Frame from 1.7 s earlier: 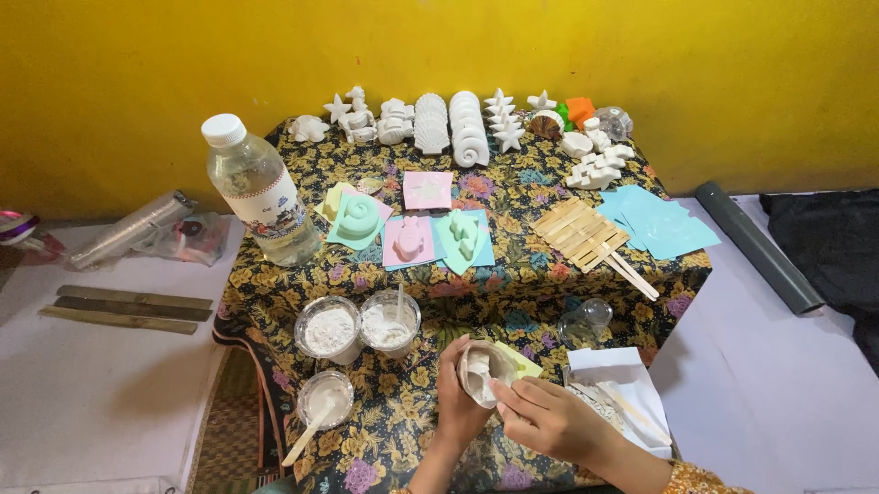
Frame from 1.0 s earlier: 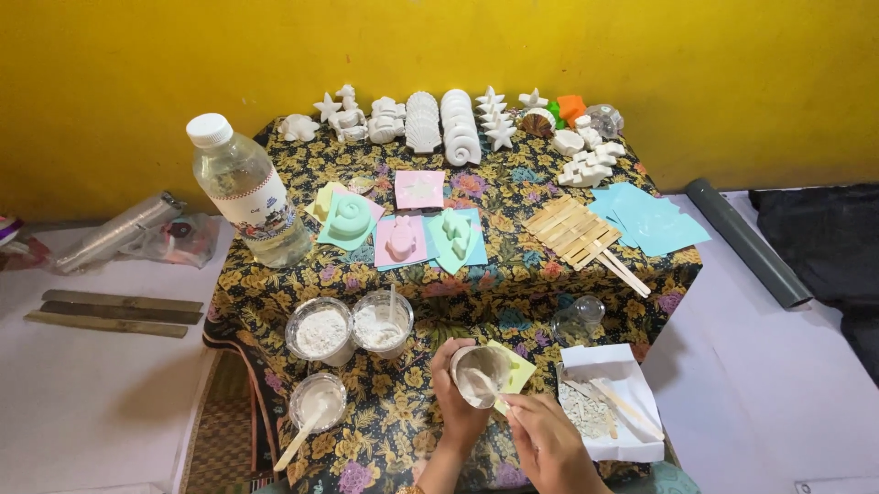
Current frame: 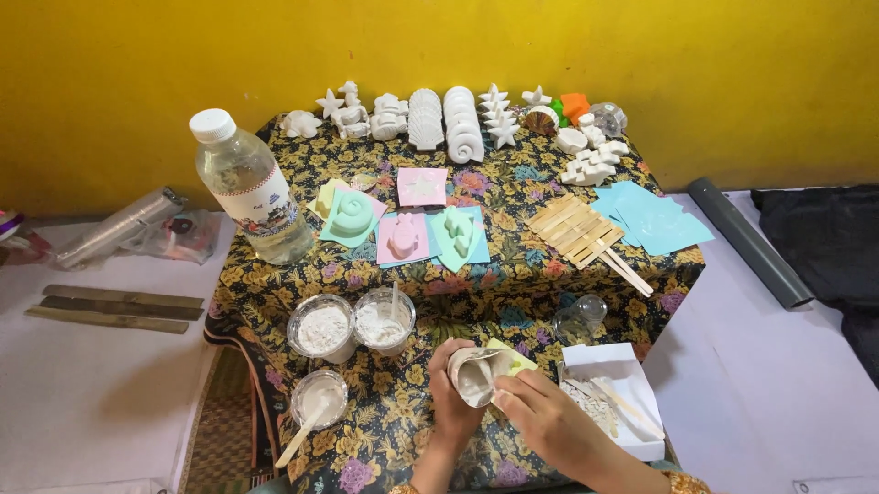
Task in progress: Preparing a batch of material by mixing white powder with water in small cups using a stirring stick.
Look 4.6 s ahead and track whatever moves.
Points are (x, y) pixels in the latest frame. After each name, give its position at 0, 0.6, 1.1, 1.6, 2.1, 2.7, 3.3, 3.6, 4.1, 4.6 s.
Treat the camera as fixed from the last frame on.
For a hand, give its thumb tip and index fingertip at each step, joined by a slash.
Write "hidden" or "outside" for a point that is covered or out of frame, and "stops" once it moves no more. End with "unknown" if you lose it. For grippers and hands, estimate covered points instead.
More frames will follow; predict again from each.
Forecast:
small plastic mixing cup: (477, 376) (474, 373) (476, 375) (481, 360) (482, 356) (447, 366) stops
clear plastic spoon: (490, 384) (492, 381) (490, 392) (501, 369) (523, 372) (543, 350) (551, 360) (540, 353) (519, 357) (515, 357)
yellow silicone mold: (514, 361) (514, 361) (514, 361) (514, 361) (514, 361) (514, 361) (500, 368) (492, 364) (476, 362) (473, 362)
left hand: (501, 372)/(461, 344) (500, 366)/(456, 340) (499, 373)/(460, 339) (492, 361)/(465, 332) (488, 361)/(462, 332) (473, 394)/(416, 363) (500, 391)/(479, 378) (499, 394)/(475, 374) (499, 397)/(482, 367) (498, 397)/(477, 367)
right hand: (506, 409)/(501, 403) (501, 409)/(499, 395) (509, 420)/(504, 413) (516, 390)/(511, 379) (529, 368)/(534, 376) (576, 341)/(580, 348) (576, 343)/(580, 350) (553, 336)/(561, 347) (522, 341)/(531, 349) (519, 346)/(526, 349)

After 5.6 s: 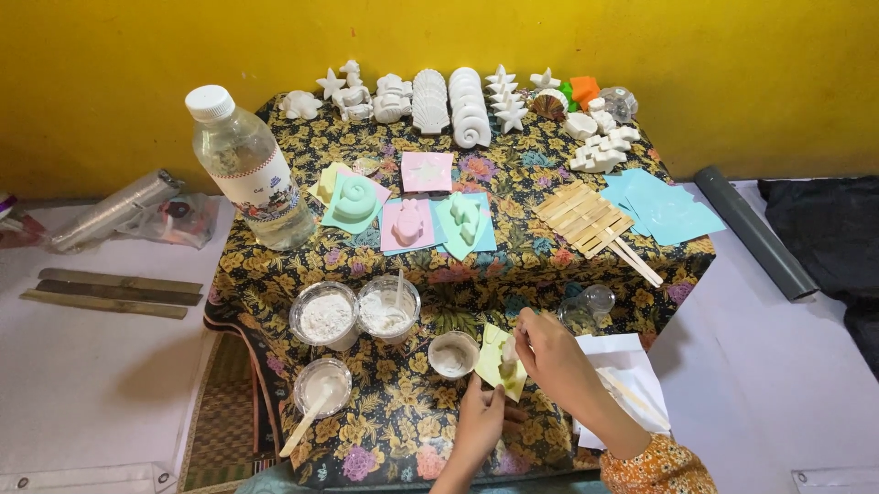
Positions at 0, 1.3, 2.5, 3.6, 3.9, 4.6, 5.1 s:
clear plastic spoon: (514, 343) (521, 341) (529, 340) (465, 352) (466, 366) hidden hidden
white bottle cap: (209, 103) (209, 103) (209, 103) (209, 103) (209, 103) (209, 103) (240, 101)
left hand: (503, 384)/(489, 354) (504, 387)/(490, 360) (503, 384)/(492, 364) (467, 379)/(441, 347) (464, 383)/(442, 351) (454, 373)/(423, 337) (441, 383)/(410, 332)
right hand: (518, 337)/(521, 343) (536, 341)/(530, 346) (548, 347)/(540, 341) (480, 362)/(469, 351) (488, 375)/(469, 365) (325, 262)/(381, 175) (231, 200)/(276, 146)

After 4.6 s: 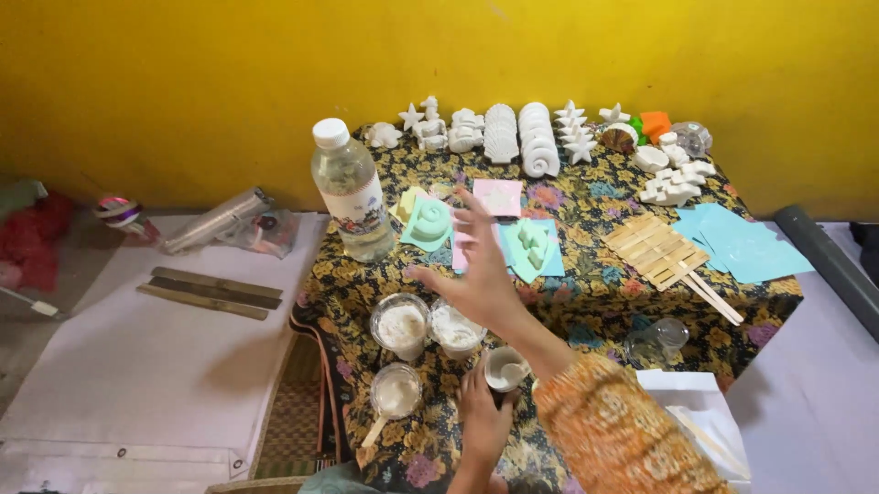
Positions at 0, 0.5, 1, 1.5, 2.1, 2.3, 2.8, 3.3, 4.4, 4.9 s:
clear water bottle with label: (354, 198) (363, 195) (611, 388) (590, 433) (583, 435) (596, 440) (601, 442) (575, 440) (561, 429) (564, 429)
white bottle cap: (330, 133) (354, 131) (658, 306) (598, 374) (514, 370) (480, 409) (488, 403) (463, 421) (451, 408) (461, 400)
left hand: (513, 392)/(483, 353) (500, 400)/(471, 347) (490, 409)/(499, 390) (614, 394)/(608, 318) (505, 357)/(534, 350) (507, 398)/(492, 381) (503, 391)/(507, 419) (458, 418)/(481, 423) (461, 405)/(472, 403) (484, 410)/(475, 393)
right hand: (415, 270)/(466, 196) (336, 213)/(375, 169) (625, 401)/(607, 356) (567, 454)/(589, 377) (559, 455)/(593, 377) (575, 468)/(626, 386) (580, 475)/(607, 395) (566, 480)/(575, 398) (559, 470)/(568, 394) (551, 466)/(563, 384)

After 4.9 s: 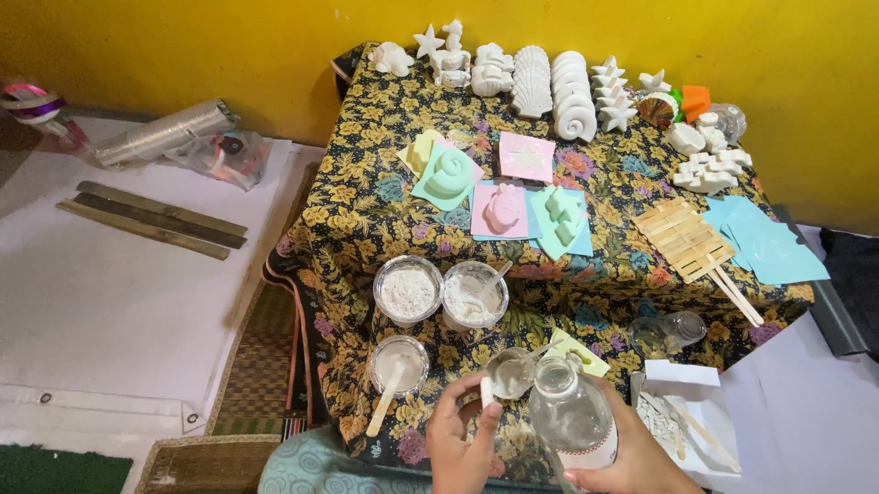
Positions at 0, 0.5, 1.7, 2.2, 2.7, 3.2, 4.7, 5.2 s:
small plastic mixing cup: (510, 375) hidden hidden (494, 373) (516, 373) (533, 390) (551, 400) (550, 412)
clear plastic spoon: (533, 357) hidden hidden hidden (532, 337) (561, 396) (568, 411) (586, 416)
clear water bottle with label: (574, 420) (606, 427) (393, 122) (374, 129) stops
white bottle cap: (485, 392) (712, 408) (397, 25) (365, 37) stops
left hand: (501, 400)/(487, 378) (637, 392)/(670, 390) (492, 383)/(466, 363) (510, 393)/(476, 361) (527, 390)/(501, 355) (549, 398)/(522, 357) (563, 400)/(536, 364) (565, 415)/(543, 374)
right hand: (560, 459)/(573, 371) (576, 456)/(611, 358) (355, 124)/(419, 67) (372, 175)/(431, 97) (577, 352)/(585, 310) (571, 416)/(561, 405) (583, 427)/(574, 413) (611, 432)/(591, 438)

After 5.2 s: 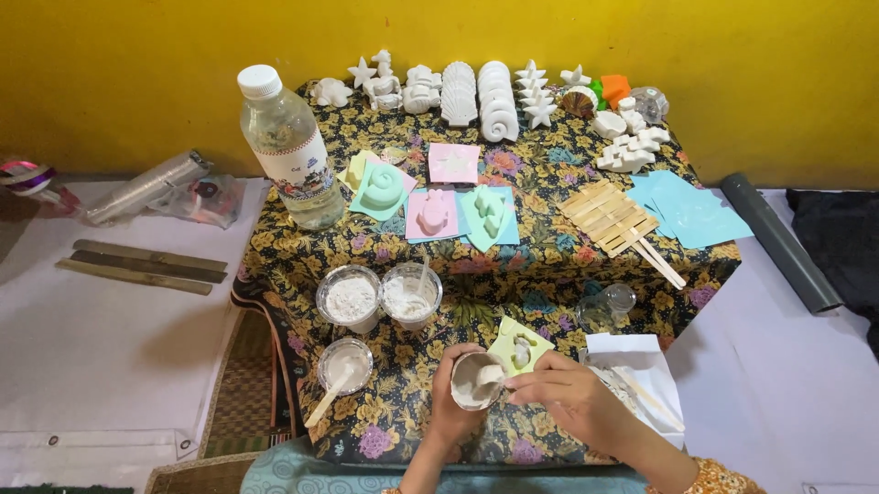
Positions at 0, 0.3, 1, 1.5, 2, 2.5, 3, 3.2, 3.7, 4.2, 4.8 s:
small plastic mixing cup: (477, 381) (486, 385) (487, 377) (478, 376) (485, 379) (489, 383) (486, 380) (486, 383) (490, 383) (498, 353) (492, 355)
clear plastic spoon: (501, 379) (497, 372) (487, 385) (491, 395) (503, 383) (496, 376) (487, 391) (501, 380) (491, 385) (513, 374) (525, 356)
left hand: (502, 386)/(478, 351) (510, 391)/(488, 354) (510, 392)/(482, 350) (505, 388)/(477, 349) (511, 388)/(479, 351) (513, 392)/(485, 354) (507, 390)/(481, 352) (508, 392)/(478, 355) (509, 391)/(483, 355) (503, 363)/(472, 331) (505, 361)/(477, 334)
right hand: (530, 392)/(510, 399) (519, 381)/(504, 373) (508, 400)/(493, 399) (514, 411)/(497, 413) (518, 401)/(503, 397) (508, 399)/(497, 391) (508, 411)/(495, 409) (517, 400)/(502, 395) (511, 402)/(495, 399) (525, 389)/(518, 381) (541, 352)/(536, 344)

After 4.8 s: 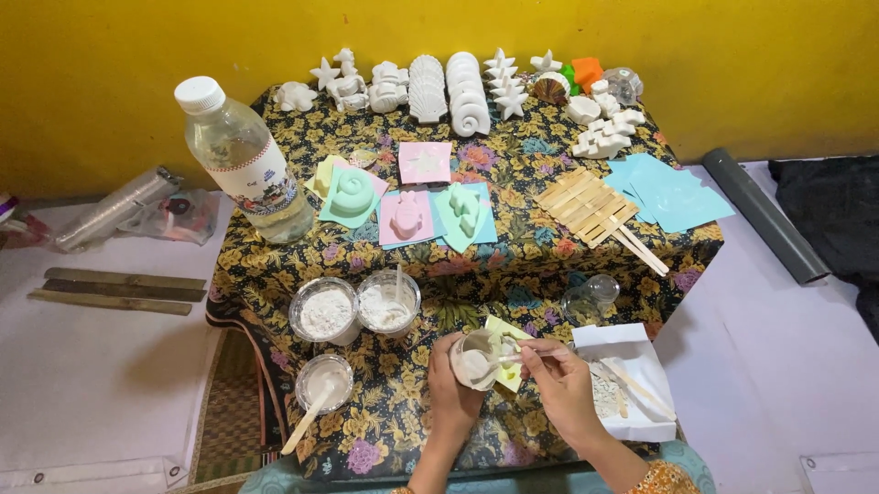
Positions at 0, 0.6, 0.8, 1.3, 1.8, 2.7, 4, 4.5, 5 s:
small plastic mixing cup: (478, 360) (454, 352) stops
clear plastic spoon: (511, 358) (531, 344) (546, 341) (516, 339) (516, 339) (519, 340) (519, 344) (517, 359) (518, 357)
left hand: (492, 365)/(461, 339) (480, 368)/(443, 337) (473, 362)/(438, 338) (473, 376)/(421, 356) (497, 381)/(477, 366) (501, 380)/(470, 365) (502, 381)/(475, 357) (500, 386)/(474, 359) (496, 385)/(483, 361)
right hand: (527, 352)/(521, 344) (560, 337)/(555, 330) (571, 332)/(567, 326) (523, 348)/(520, 331) (525, 344)/(521, 332) (531, 342)/(520, 337) (544, 346)/(524, 347) (546, 363)/(528, 362) (542, 363)/(521, 364)

